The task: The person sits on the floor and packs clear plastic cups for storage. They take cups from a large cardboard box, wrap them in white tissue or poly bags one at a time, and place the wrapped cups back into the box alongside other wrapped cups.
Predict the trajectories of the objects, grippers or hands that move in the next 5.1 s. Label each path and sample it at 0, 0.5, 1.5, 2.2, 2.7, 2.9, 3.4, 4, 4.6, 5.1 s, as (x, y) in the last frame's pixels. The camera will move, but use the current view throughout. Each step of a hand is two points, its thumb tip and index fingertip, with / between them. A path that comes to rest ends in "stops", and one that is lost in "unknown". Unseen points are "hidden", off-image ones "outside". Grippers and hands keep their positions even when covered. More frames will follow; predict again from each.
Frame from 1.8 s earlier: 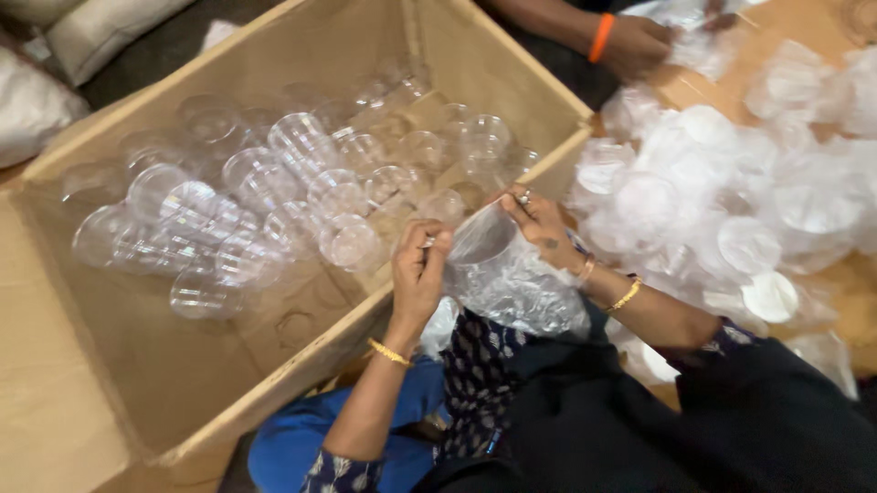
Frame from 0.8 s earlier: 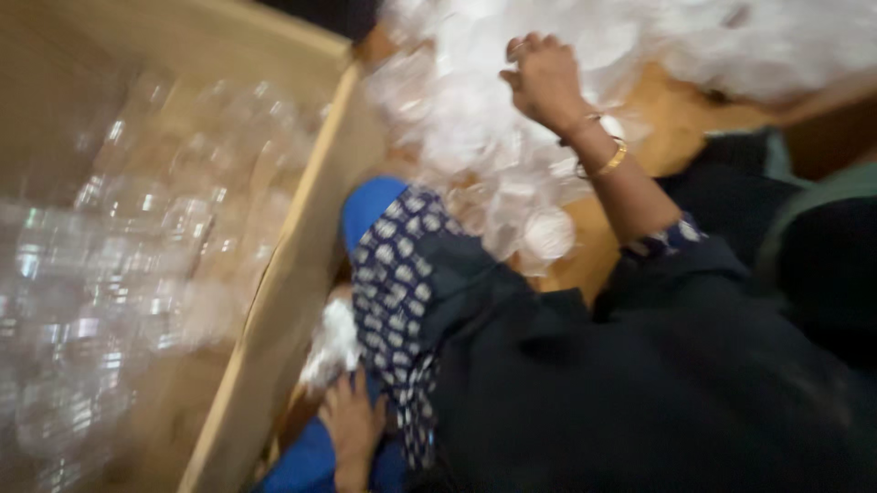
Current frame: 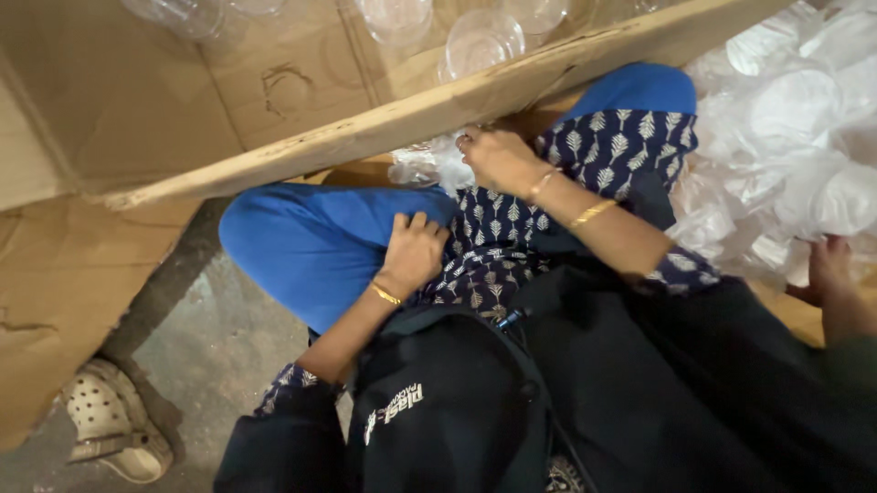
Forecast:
bundle of white poly bags: (433, 162) (466, 153) (458, 200) (478, 162) (488, 165) (500, 158) (700, 78) (725, 110) (652, 100) (579, 158)
small scrap of clear plastic: hidden hidden hidden hidden hidden hidden (437, 134) (492, 136) (481, 137) hidden
left hand: (439, 243)/(438, 239) (468, 120)/(455, 124) (432, 214)/(431, 180) (469, 179)/(467, 165) (453, 169)/(450, 153) (459, 177)/(454, 157) (432, 168)/(415, 141) (481, 102)/(481, 100) (491, 156)/(488, 146) (549, 132)/(530, 87)
right hand: (474, 162)/(463, 142) (501, 141)/(490, 119) (489, 166)/(480, 155) (505, 159)/(502, 122) (542, 121)/(525, 105) (544, 114)/(533, 94) (770, 62)/(762, 28) (791, 94)/(795, 49) (649, 112)/(711, 76) (585, 100)/(597, 99)

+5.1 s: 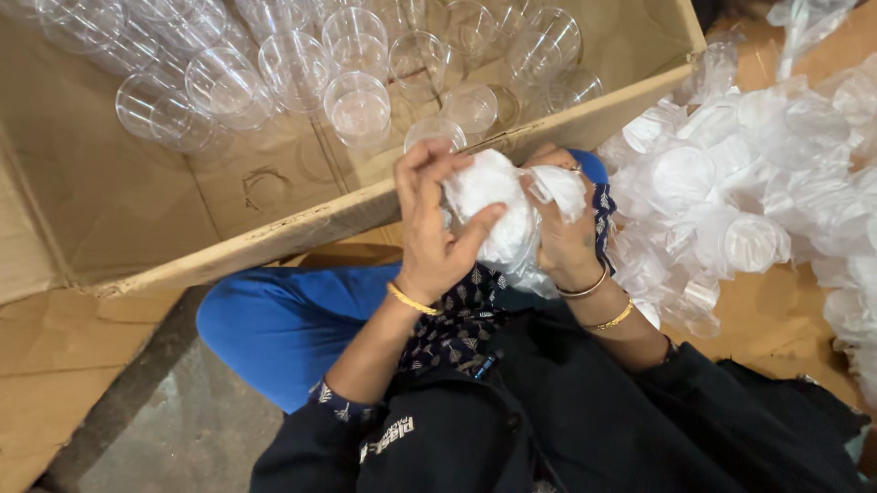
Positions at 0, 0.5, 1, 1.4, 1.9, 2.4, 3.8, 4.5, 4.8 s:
bundle of white poly bags: (507, 212) (509, 226) (512, 227) (505, 232) (503, 258) (511, 173) (538, 130) (740, 169) (599, 87)
clear poly bag: hidden hidden hidden hidden (451, 263) (398, 193) (406, 176) hidden hidden
clear plastic cup: (358, 108) (358, 108) (358, 108) (358, 108) (358, 108) (358, 108) (362, 180) hidden hidden
left hand: (493, 203)/(472, 170) (480, 201)/(469, 182) (482, 204)/(471, 184) (495, 216)/(482, 200) (438, 239)/(438, 234) (329, 176)/(320, 157) (326, 136)/(377, 102) (346, 81)/(340, 60) (313, 97)/(289, 37)
right hand: (519, 178)/(528, 177) (510, 183)/(527, 159) (514, 182)/(540, 171) (499, 192)/(513, 182) (492, 214)/(504, 235) (467, 136)/(467, 126) (441, 162)/(437, 116) (742, 169)/(749, 144) (549, 84)/(564, 51)

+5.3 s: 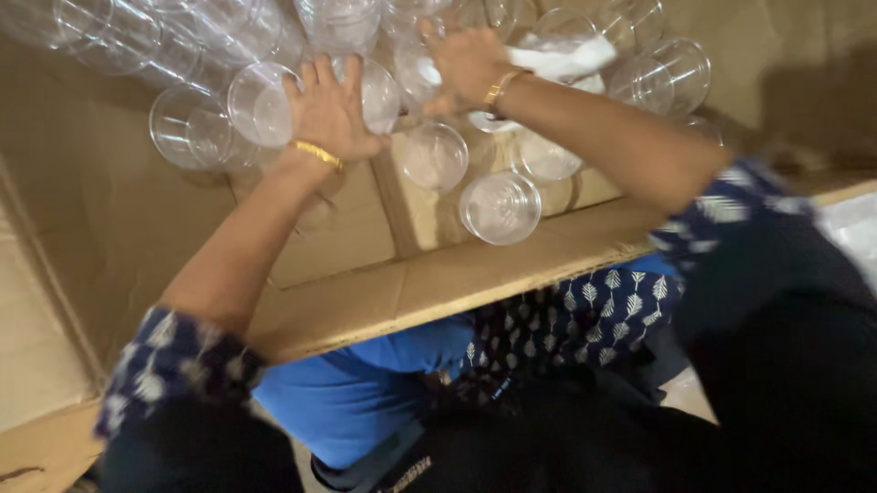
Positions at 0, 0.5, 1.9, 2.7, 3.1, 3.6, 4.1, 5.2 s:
bundle of white poly bags: (559, 62) (657, 158) (550, 50) (628, 173) (687, 88) (685, 99) (637, 193) (602, 70)
clear plastic cup: (433, 155) (455, 150) hidden hidden hidden hidden hidden hidden
clear plastic cup: (496, 104) (506, 206) hidden hidden hidden hidden hidden hidden
clear plastic cup: (367, 96) (367, 96) (354, 178) (445, 146) (446, 149) (446, 149) hidden hidden
clear plastic cup: (265, 104) (265, 104) (265, 104) (265, 104) (280, 105) (343, 67) (444, 146) (446, 148)
clear plastic cup: hidden hidden hidden hidden hidden (573, 61) (538, 177) (543, 191)
left hand: (388, 146)/(355, 57) (439, 199)/(465, 125) (378, 212)/(385, 127) (411, 181)/(429, 103) (301, 161)/(284, 85) (376, 131)/(331, 56) (434, 175)/(419, 82) (369, 135)/outside
right hand: (430, 117)/(432, 25) (521, 230)/(518, 159) (445, 113)/(428, 44) (582, 190)/(554, 119) (572, 149)/(549, 118) (587, 133)/(607, 22) (547, 224)/(523, 122) (531, 76)/outside

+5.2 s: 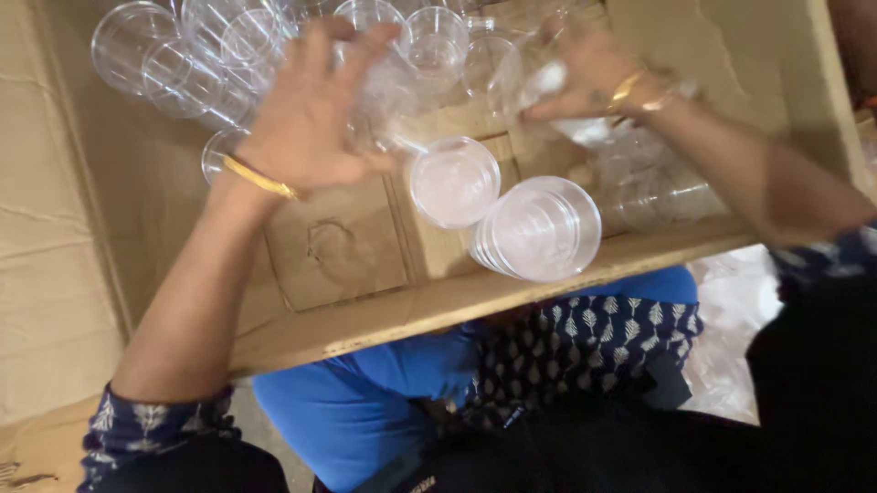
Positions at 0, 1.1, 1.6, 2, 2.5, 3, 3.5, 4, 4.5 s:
bundle of white poly bags: (596, 120) (601, 368) (603, 388) (586, 385) (600, 396) (581, 392) (578, 394) (585, 397) (573, 410)
clear plastic cup: (534, 82) (588, 223) stops
clear plastic cup: (377, 99) (457, 195) stops
left hand: (388, 170)/(389, 47) (578, 348)/(575, 310) (531, 379)/(550, 365) (558, 330)/(555, 320) (598, 362)/(575, 353) (569, 358)/(560, 352) (568, 357)/(555, 344) (573, 349)/(566, 331) (578, 372)/(568, 356)
right hand: (533, 125)/(545, 56) (607, 307)/(612, 295) (625, 315)/(660, 301) (618, 328)/(651, 318) (616, 313)/(633, 310) (644, 311)/(619, 320) (590, 318)/(608, 309) (608, 316)/(623, 310) (614, 322)/(600, 337)

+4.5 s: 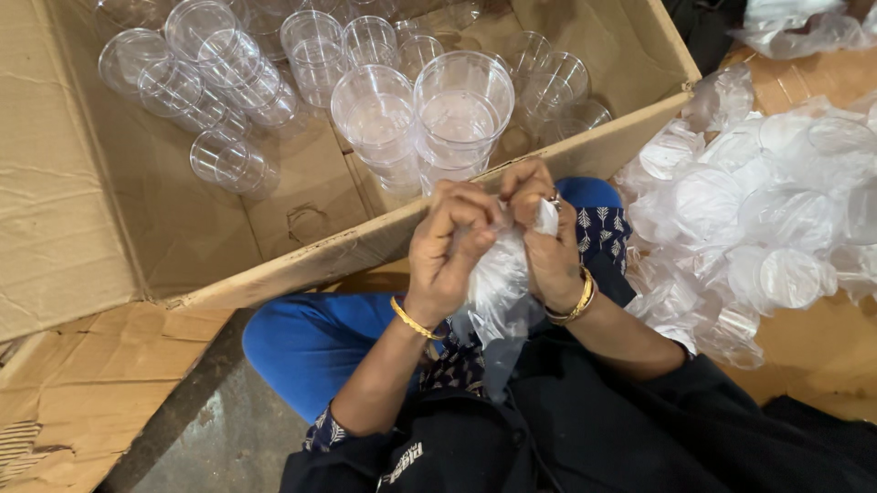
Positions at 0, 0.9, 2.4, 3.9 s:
bundle of white poly bags: (502, 277) (549, 200) (592, 190) (522, 252)
left hand: (491, 233)/(487, 230) (406, 140)/(380, 114) (512, 232)/(498, 169) (503, 213)/(488, 199)
right hand: (519, 197)/(519, 222) (528, 106)/(541, 117) (620, 190)/(665, 140) (515, 194)/(522, 194)

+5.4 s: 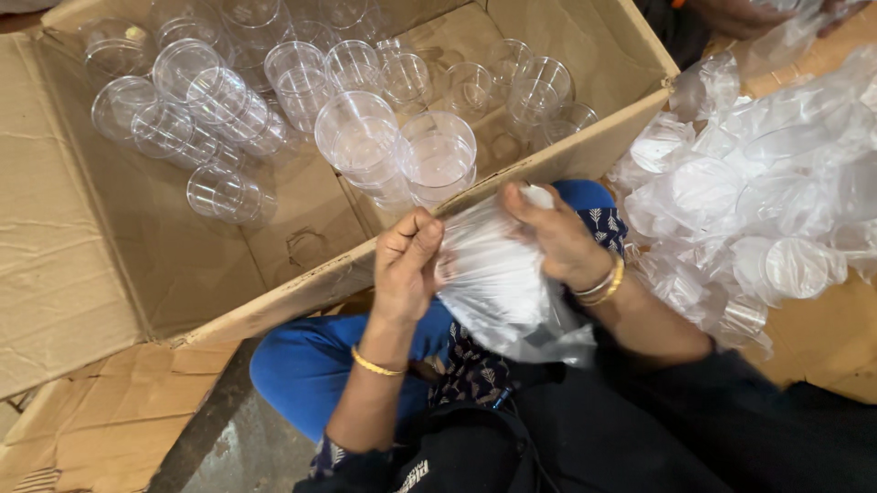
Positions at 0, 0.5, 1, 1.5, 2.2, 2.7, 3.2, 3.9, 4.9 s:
bundle of white poly bags: (528, 288) (584, 200) (556, 205) (580, 177) (789, 190) (546, 301) (511, 270) (509, 269) (528, 162)
clear poly bag: (486, 267) (470, 210) (457, 192) (530, 340) hidden hidden hidden hidden hidden
clear plastic cup: (437, 149) (437, 149) (444, 161) (520, 364) hidden hidden hidden hidden hidden
left hand: (421, 220)/(425, 241) (403, 190)/(391, 190) (413, 169)/(388, 156) (490, 309)/(524, 275) (542, 268)/(547, 235) (441, 241)/(450, 221) (468, 249)/(461, 237) (484, 239)/(470, 232) (321, 151)/(300, 130)
right hand: (515, 184)/(519, 201) (496, 147)/(506, 130) (478, 141)/(475, 136) (504, 220)/(494, 208) (760, 160)/(777, 149) (559, 332)/(547, 333) (502, 224)/(504, 212) (497, 210)/(502, 204) (409, 123)/(417, 126)

